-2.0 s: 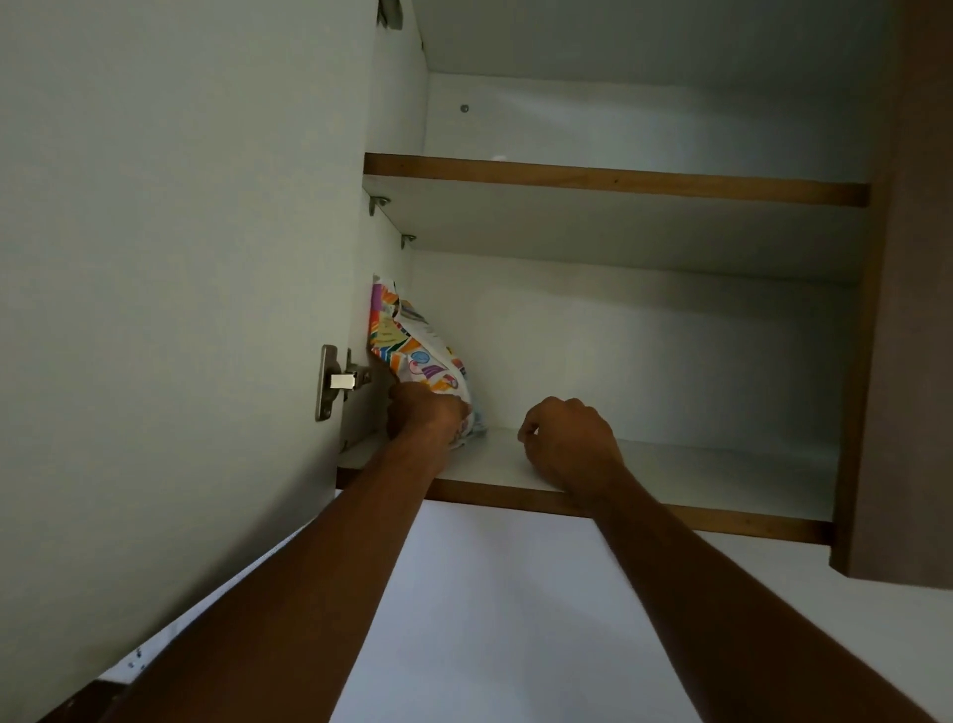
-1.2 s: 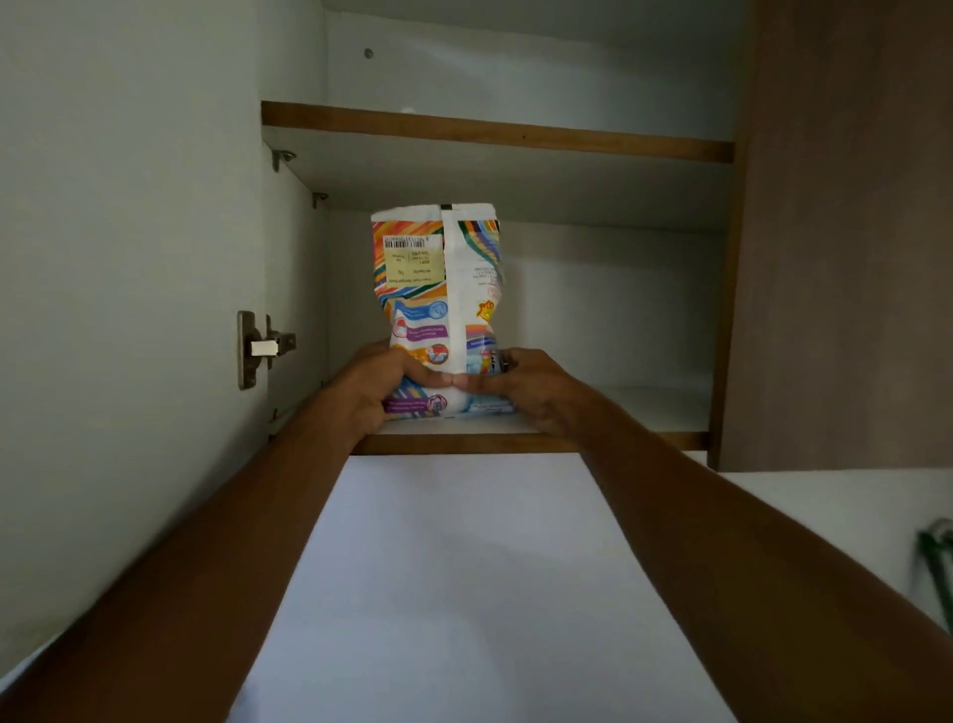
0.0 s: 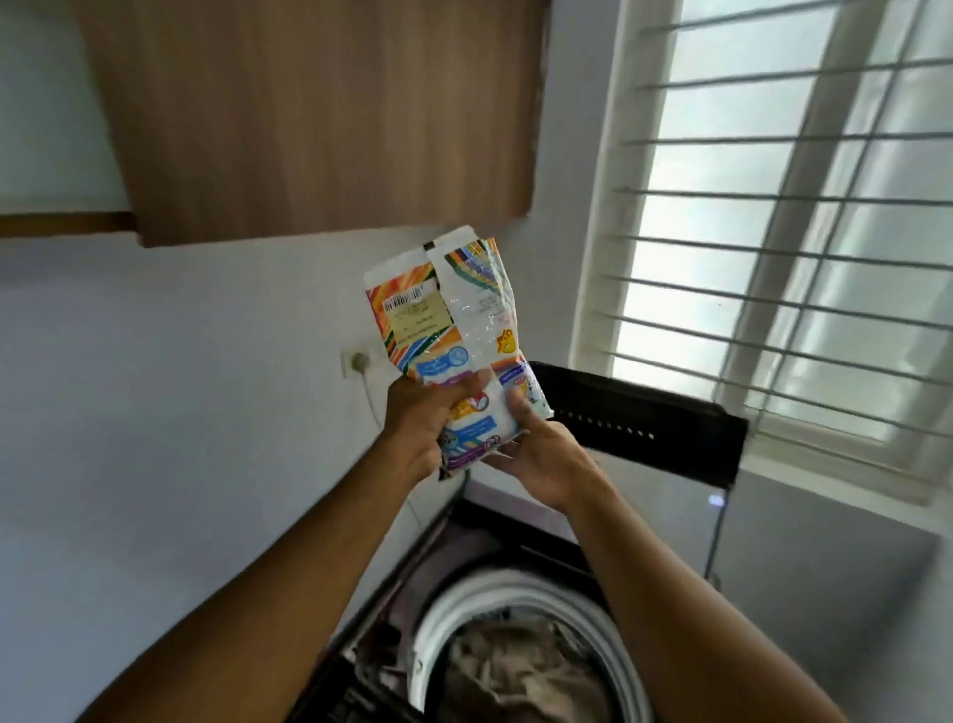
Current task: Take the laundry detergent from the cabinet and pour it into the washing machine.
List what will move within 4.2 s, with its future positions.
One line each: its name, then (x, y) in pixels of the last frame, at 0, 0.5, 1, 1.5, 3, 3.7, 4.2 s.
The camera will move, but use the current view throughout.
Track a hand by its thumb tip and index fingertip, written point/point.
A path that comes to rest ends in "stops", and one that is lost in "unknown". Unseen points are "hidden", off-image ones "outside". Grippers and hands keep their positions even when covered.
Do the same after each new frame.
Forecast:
colorful detergent packet: (454, 346) (640, 451) (758, 696) outside outside outside outside
left hand: (493, 384)/(467, 366) (619, 431)/(612, 421) (706, 618)/(695, 630) outside outside outside outside
right hand: (502, 394)/(489, 402) (684, 492)/(657, 483) outside outside outside outside outside

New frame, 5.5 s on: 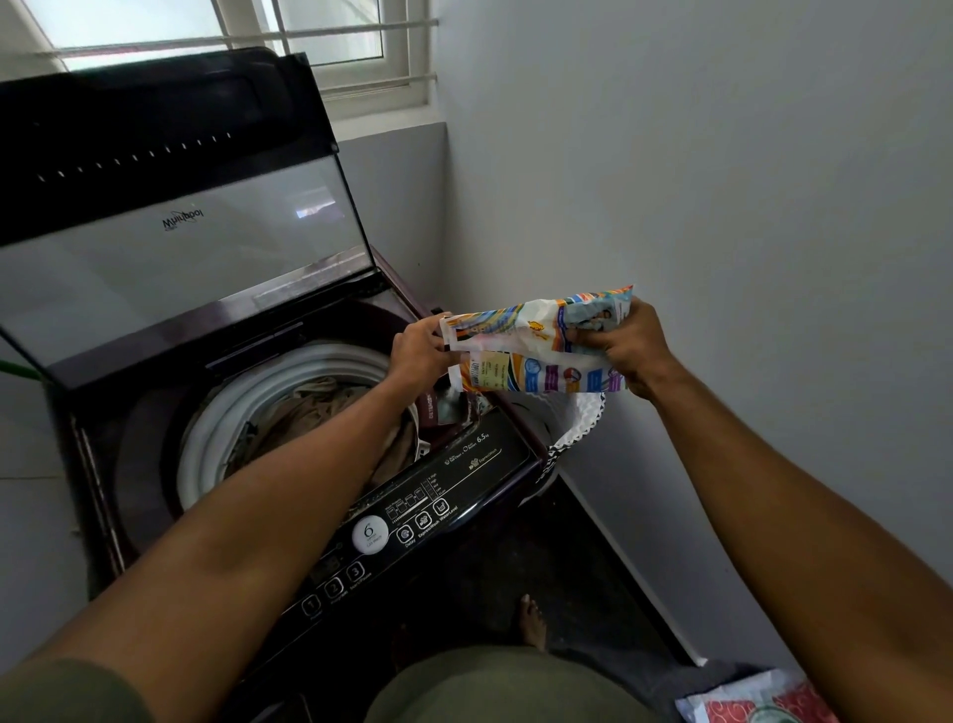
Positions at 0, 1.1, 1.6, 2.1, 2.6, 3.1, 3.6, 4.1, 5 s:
colorful detergent packet: (536, 346) (533, 347) (533, 341) (530, 340) (529, 342) (532, 341) (535, 335) (536, 340) (524, 319)
left hand: (473, 356)/(465, 330) (462, 359)/(454, 348) (464, 352)/(457, 340) (462, 352)/(455, 339) (459, 365)/(455, 354) (461, 365)/(456, 356) (465, 353)/(460, 342) (463, 357)/(460, 346) (492, 270)/(489, 199)
right hand: (561, 336)/(577, 316) (560, 336)/(576, 317) (559, 328)/(577, 310) (554, 329)/(574, 310) (558, 332)/(570, 308) (562, 330)/(572, 306) (563, 325)/(578, 304) (565, 326)/(577, 305) (551, 344)/(551, 332)

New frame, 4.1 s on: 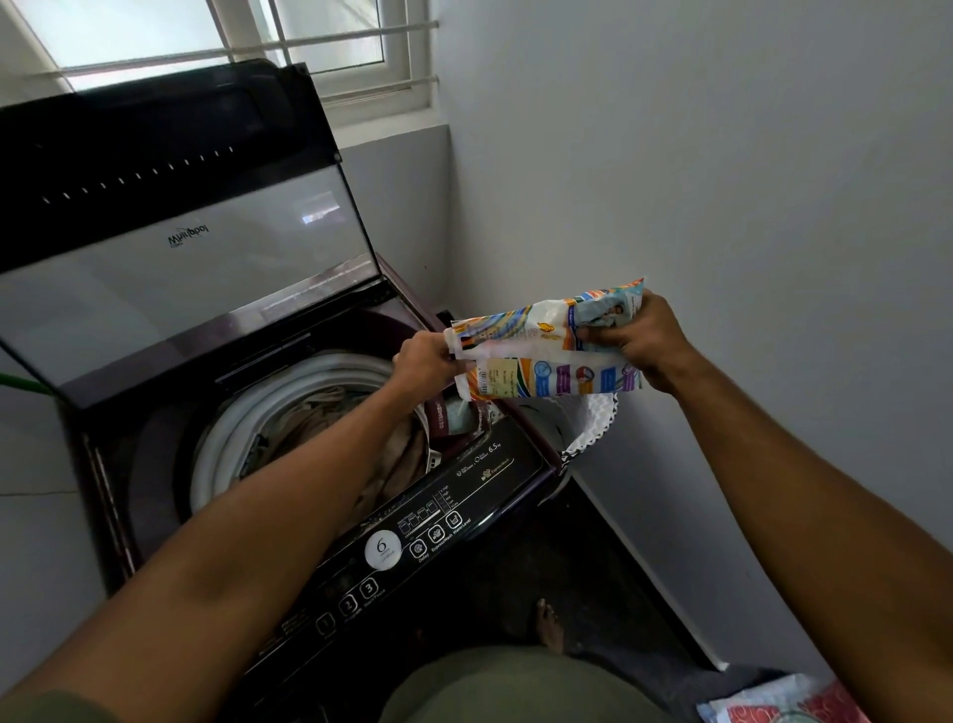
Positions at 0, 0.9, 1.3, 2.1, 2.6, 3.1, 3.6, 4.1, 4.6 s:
colorful detergent packet: (546, 347) (534, 328) (501, 309) (495, 344) (490, 339) (495, 332) (473, 228) (283, 52) hidden
left hand: (473, 367)/(469, 355) (500, 279)/(496, 206) (509, 233)/(521, 157) (460, 323)/(444, 318) (457, 315)/(445, 323) (460, 319)/(466, 329) (431, 206)/(431, 216) (180, 9)/(154, 5) unknown
right hand: (576, 334)/(588, 311) (562, 352)/(562, 339) (516, 344)/(512, 340) (518, 297)/(520, 304) (523, 301)/(523, 307) (527, 304)/(530, 311) (481, 314)/(481, 271) (318, 195)/(308, 151) outside

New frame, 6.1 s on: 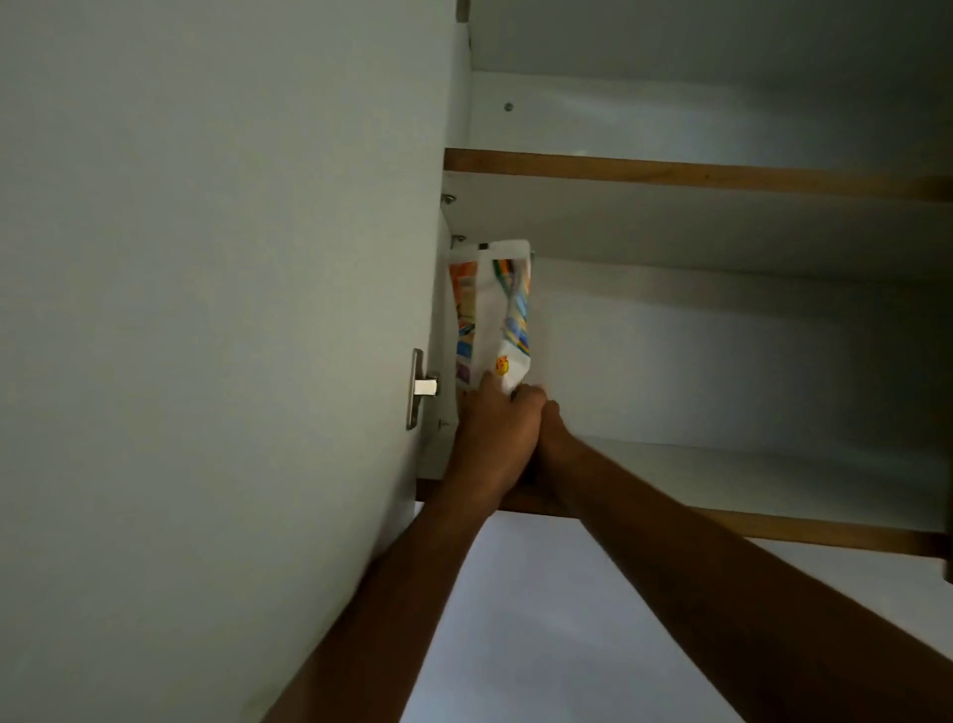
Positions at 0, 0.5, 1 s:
left hand: (534, 380)/(519, 381) (532, 379)/(488, 382) (532, 393)/(467, 387)
right hand: (503, 392)/(502, 405) (506, 401)/(512, 408) (472, 436)/(495, 425)

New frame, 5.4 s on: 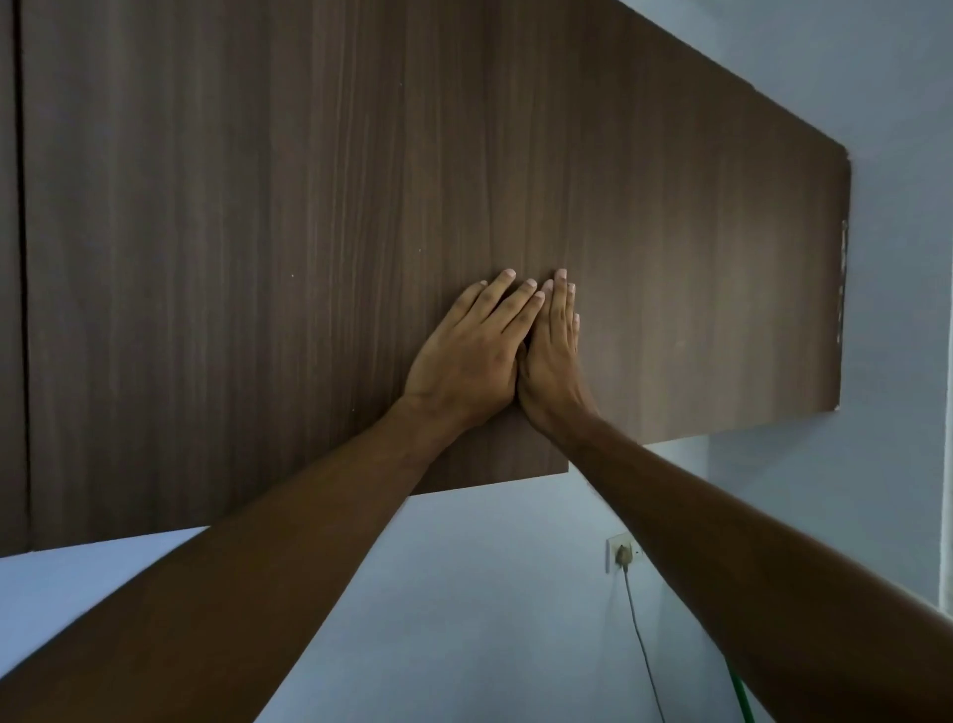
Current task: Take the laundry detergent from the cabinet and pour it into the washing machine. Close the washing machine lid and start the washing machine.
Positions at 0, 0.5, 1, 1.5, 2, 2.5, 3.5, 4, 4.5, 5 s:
wooden cabinet door with white inside: (298, 246) (297, 275) (560, 454) stops
left hand: (519, 338)/(531, 290) (523, 351)/(530, 306) (662, 465)/(676, 459) outside outside outside outside outside outside outside

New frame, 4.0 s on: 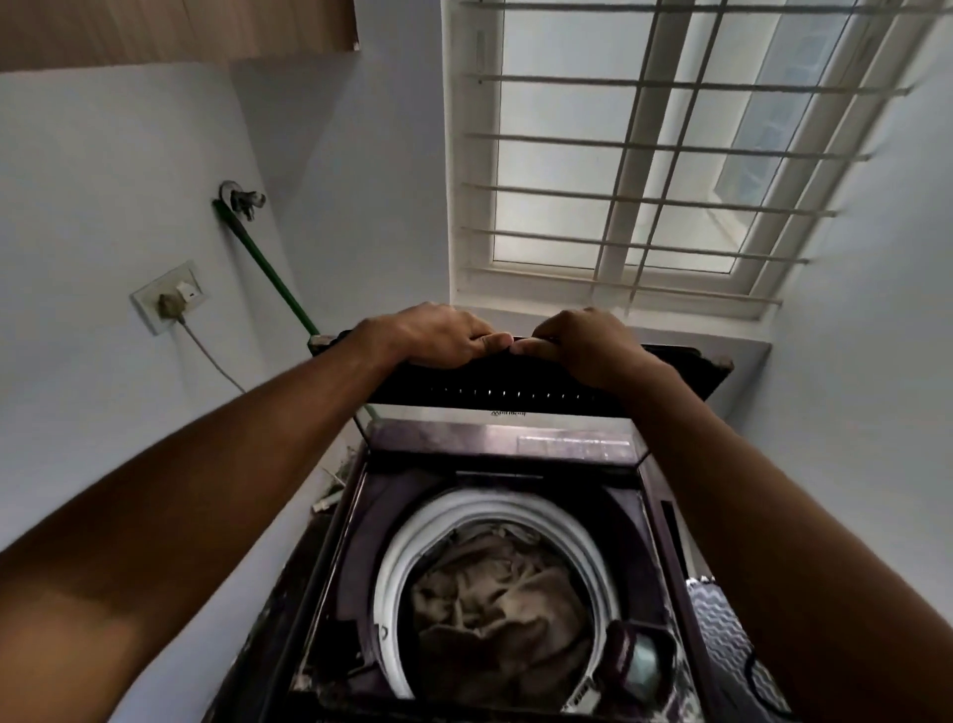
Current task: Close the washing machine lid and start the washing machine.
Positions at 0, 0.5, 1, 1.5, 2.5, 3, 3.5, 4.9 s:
black and glass washing machine lid: (514, 391) (505, 446) (498, 535) (491, 573) (481, 556) (481, 556) (481, 556) hidden
left hand: (513, 338)/(503, 346) (509, 438)/(481, 443) (499, 602)/(470, 542) (491, 700)/(463, 600) (363, 495)/(378, 485) (208, 355)/(197, 315) (150, 314)/(146, 283) (167, 297)/(164, 268)
right hand: (514, 343)/(540, 358) (506, 451)/(509, 437) (515, 601)/(516, 549) outside/(517, 630) (441, 503)/(449, 510) (292, 318)/(290, 311) (205, 302)/(205, 288) (173, 298)/(192, 298)

